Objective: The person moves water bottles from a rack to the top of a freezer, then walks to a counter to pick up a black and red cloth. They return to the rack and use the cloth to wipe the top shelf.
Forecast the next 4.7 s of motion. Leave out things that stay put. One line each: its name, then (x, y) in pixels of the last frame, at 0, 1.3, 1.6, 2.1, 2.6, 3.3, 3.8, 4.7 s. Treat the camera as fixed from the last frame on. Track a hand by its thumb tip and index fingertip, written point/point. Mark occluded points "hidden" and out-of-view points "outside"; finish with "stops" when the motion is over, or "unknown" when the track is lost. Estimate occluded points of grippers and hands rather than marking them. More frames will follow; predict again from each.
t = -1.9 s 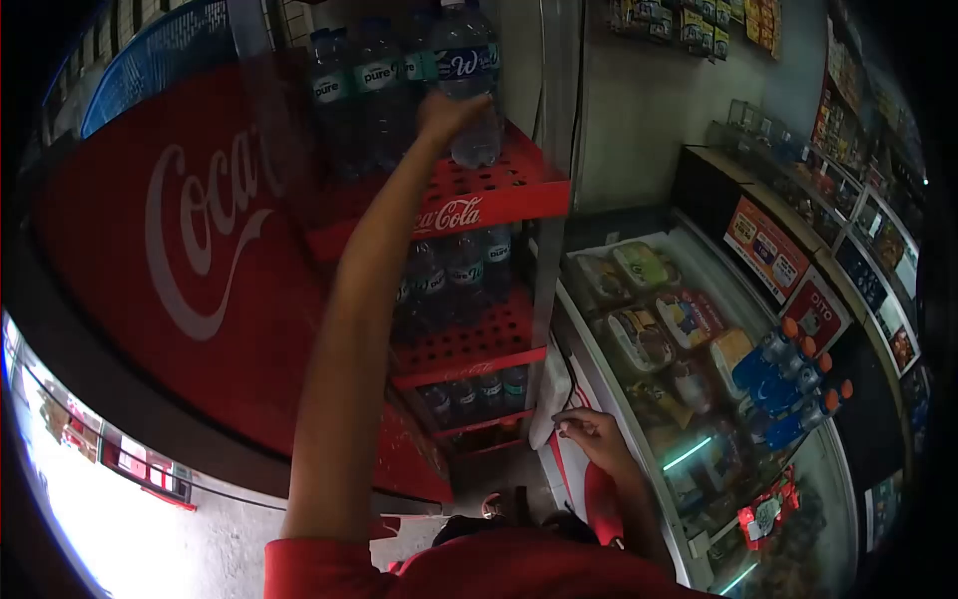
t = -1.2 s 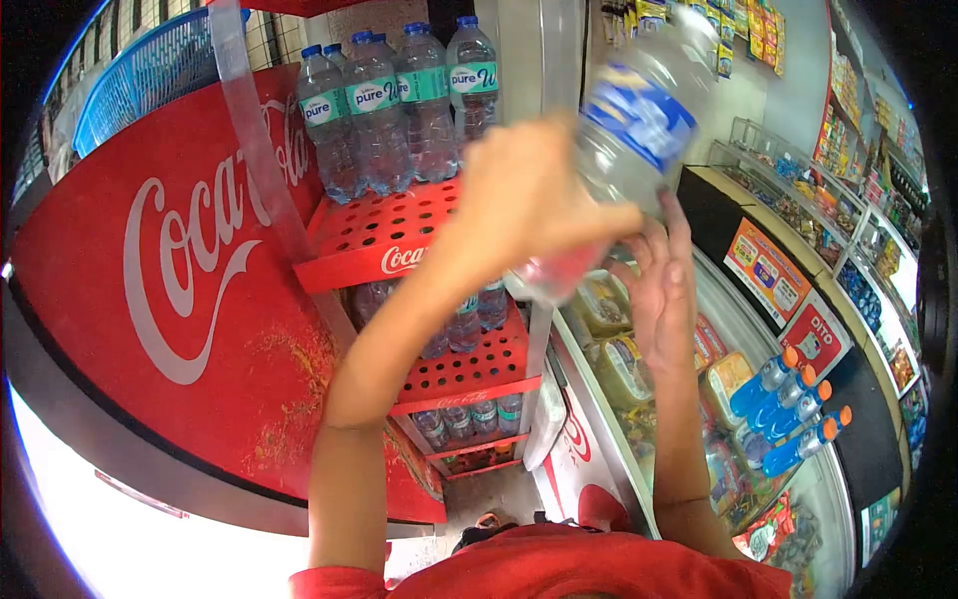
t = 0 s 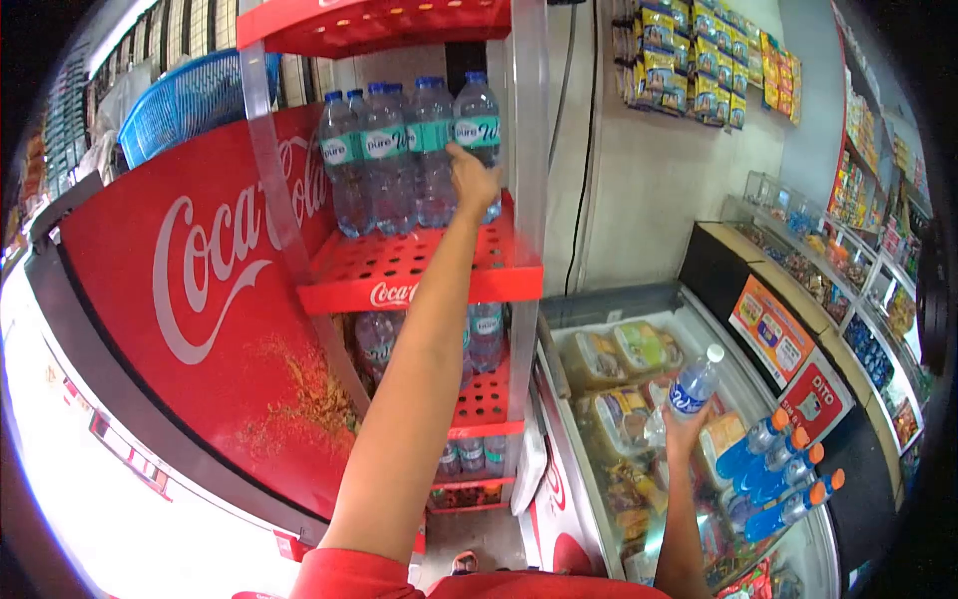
blue-capped water bottle with teal label: (477, 147) (554, 244) (666, 415) (637, 415) (642, 407) stops
blue-capped water bottle with teal label: (433, 151) (433, 151) (433, 151) (433, 151) (438, 151) (444, 165) (417, 144) (674, 450)
left hand: (498, 162)/(445, 141) (587, 301)/(559, 253) (624, 442)/(636, 381) (441, 171)/(426, 158) (458, 170)/(416, 165) (467, 199)/(430, 163) (469, 162)/(436, 142) (580, 483)/(606, 445)
right hand: (664, 409)/(709, 393) (573, 396)/(611, 306) (598, 462)/(633, 414) (613, 438)/(644, 416) (615, 436)/(644, 405) (616, 467)/(642, 444) (607, 425)/(602, 416) (634, 475)/(683, 450)

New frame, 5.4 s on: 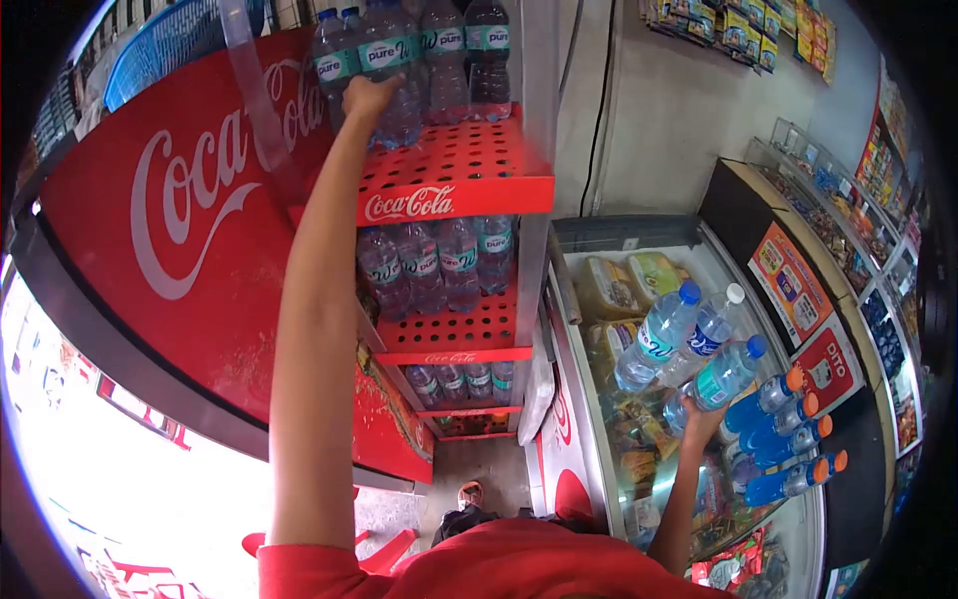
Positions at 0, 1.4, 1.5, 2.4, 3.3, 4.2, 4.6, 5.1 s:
blue-capped water bottle with teal label: (716, 383) (719, 378) (720, 378) (731, 368) stops
blue-capped water bottle with teal label: (389, 70) (467, 129) (554, 203) (673, 381) stops
blue-capped water bottle with teal label: (337, 72) (337, 72) (337, 72) (337, 72) (347, 79) (486, 38) (669, 372) (720, 428)
left hand: (405, 77)/(369, 80) (477, 113)/(452, 81) (586, 259)/(565, 191) (657, 412)/(647, 386) (365, 84)/(343, 79) (490, 80)/outside (626, 422)/(647, 349) (608, 411)/(632, 386)
right hand: (684, 397)/(723, 383) (685, 397)/(714, 376) (684, 398)/(713, 377) (648, 426)/(675, 408) (605, 440)/(613, 432) (588, 341)/(593, 325) (628, 404)/(670, 349) (692, 431)/(739, 418)

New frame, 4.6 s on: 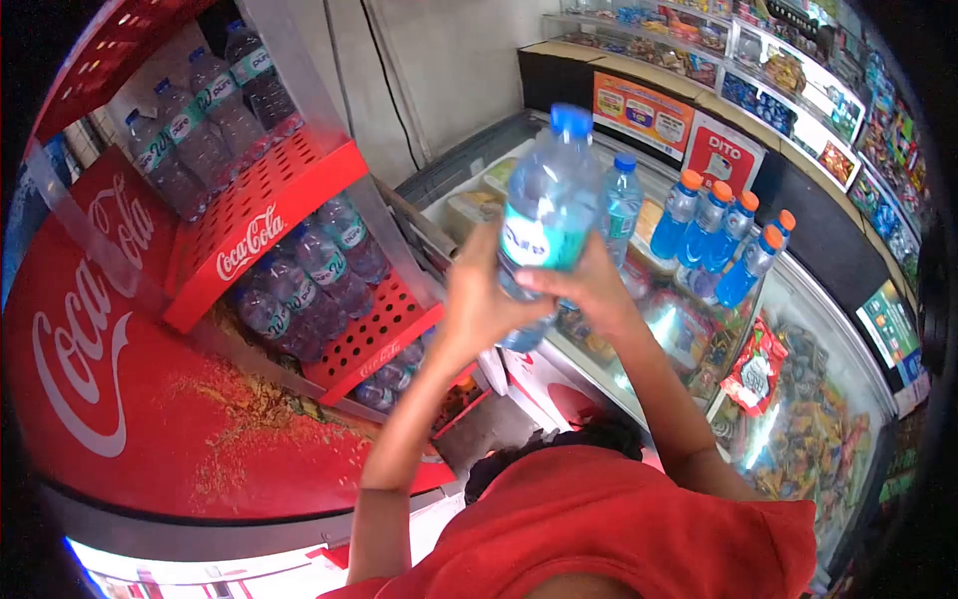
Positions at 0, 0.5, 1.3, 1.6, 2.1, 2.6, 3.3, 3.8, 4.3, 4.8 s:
blue-capped water bottle with teal label: (545, 228) (646, 257) (645, 248) (650, 247) (658, 220) stops
blue-capped water bottle with teal label: (165, 165) (165, 165) (165, 165) (160, 166) (155, 167) (190, 122) (512, 155) (631, 276) (620, 278) (626, 260)
left hand: (542, 298)/(514, 224) (524, 302)/(532, 268) (153, 150)/(138, 159) (174, 162)/(166, 168) (190, 157)/(170, 159) (216, 145)/(176, 142) (470, 237)/(424, 164) (620, 329)/(600, 258) (508, 246)/(513, 227) (194, 127)/(185, 128)
right hand: (523, 277)/(536, 211) (623, 275)/(659, 238) (624, 270)/(666, 249) (635, 303)/(661, 273) (607, 311)/(604, 304) (510, 296)/(507, 287) (455, 281)/(481, 183) (594, 322)/(627, 290) (608, 312)/(656, 279) (279, 206)/(261, 168)

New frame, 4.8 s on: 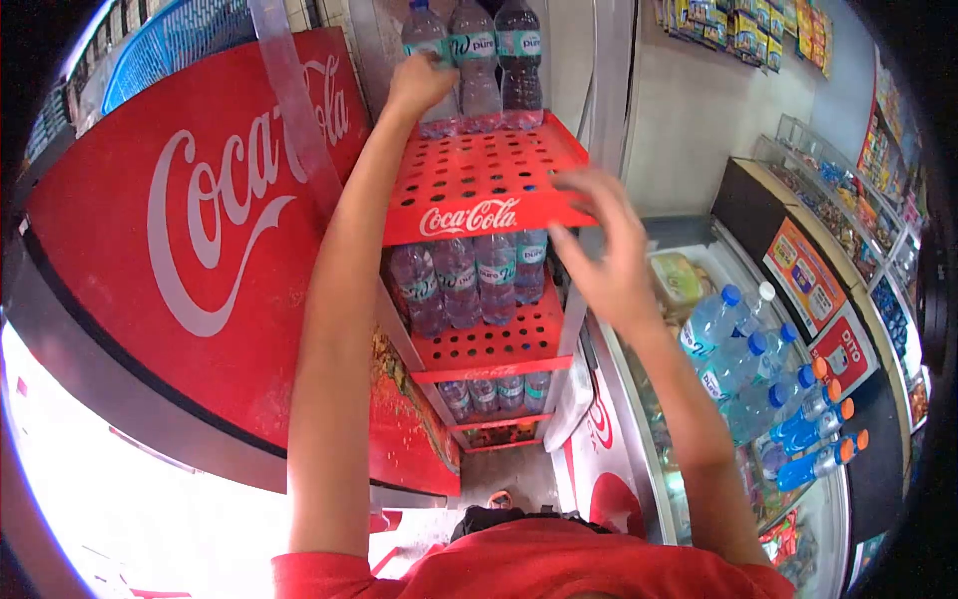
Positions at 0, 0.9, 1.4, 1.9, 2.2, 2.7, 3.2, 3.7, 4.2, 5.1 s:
blue-capped water bottle with teal label: (430, 67) (431, 68) (417, 71) (430, 75) (443, 72) (462, 85) (734, 441) (740, 495) (739, 473) (738, 473)
blue-capped water bottle with teal label: (476, 61) (475, 60) (465, 62) (482, 64) (505, 66) (554, 107) (786, 430) (780, 490) (779, 461) (787, 450)
left hand: (456, 69)/(441, 61) (448, 82)/(437, 66) (443, 86)/(430, 71) (449, 107)/(411, 80) (459, 110)/(419, 79) (518, 115)/(441, 74) (705, 502)/(714, 424) (720, 517)/(731, 476) (711, 505)/(710, 462) (693, 493)/(692, 461)
right hand: (562, 227)/(566, 179) (467, 83)/(496, 72) (461, 86)/(505, 70) (459, 94)/(509, 67) (475, 96)/(519, 71) (536, 134)/(543, 72) (734, 480)/(763, 407) (735, 508)/(774, 490) (741, 475)/(774, 461) (735, 489)/(751, 479)

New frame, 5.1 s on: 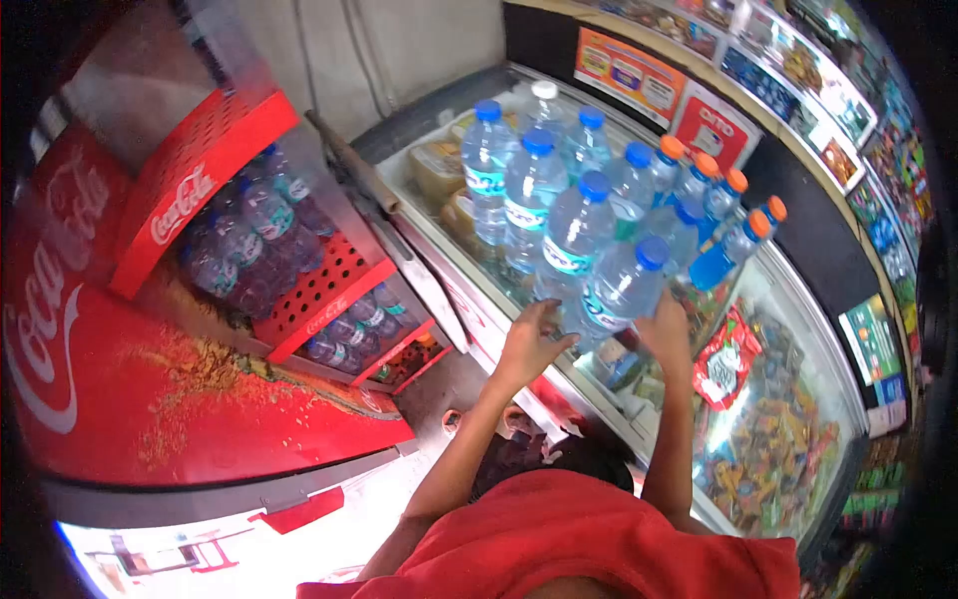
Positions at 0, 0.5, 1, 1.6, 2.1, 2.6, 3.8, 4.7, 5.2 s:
blue-capped water bottle with teal label: (208, 33) (208, 33) (208, 33) (212, 34) (192, 35) (91, 97) (689, 310) stops
left hand: (576, 338)/(556, 304) (437, 286)/(434, 260) (198, 65)/(197, 70) (229, 35)/(228, 32) (213, 32)/(195, 41) unknown
right hand: (633, 312)/(650, 293) (481, 396)/(469, 367) (356, 365)/(337, 343) (336, 310)/(338, 294) (369, 367)/(365, 354) (588, 460)/(574, 452) (649, 351)/(684, 316) (661, 378)/(688, 336) (684, 393)/(690, 372)

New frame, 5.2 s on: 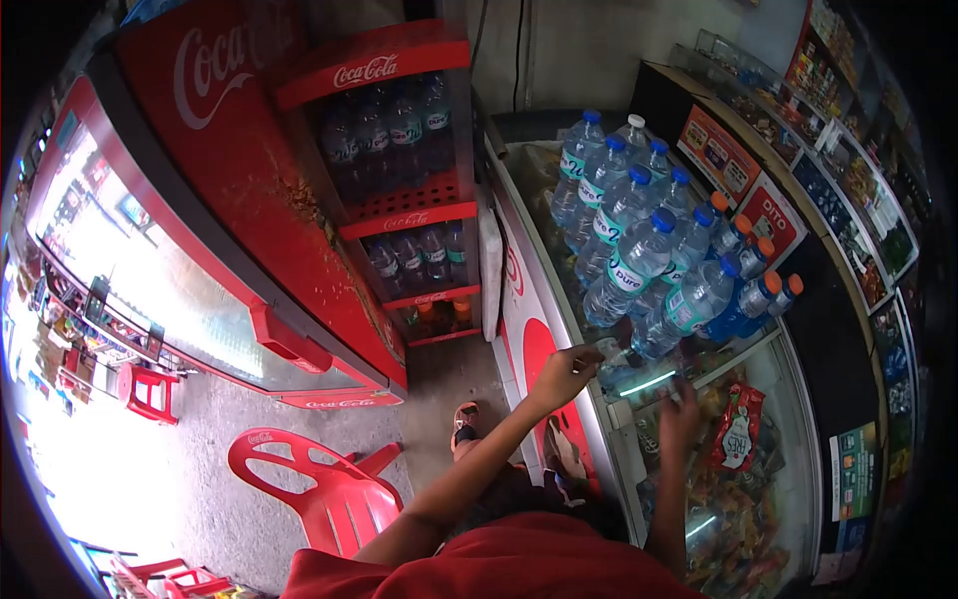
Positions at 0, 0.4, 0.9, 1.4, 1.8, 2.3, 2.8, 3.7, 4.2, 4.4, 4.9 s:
left hand: (596, 365)/(599, 353) (440, 328)/(445, 316) (349, 141)/(355, 123) (370, 206)/(383, 198) (478, 274)/(492, 269) (663, 552)/(669, 551) unknown
right hand: (664, 395)/(676, 380) (564, 339)/(557, 330) (407, 90)/(397, 72) (399, 157)/(391, 153) (559, 324)/(555, 312) outside unknown

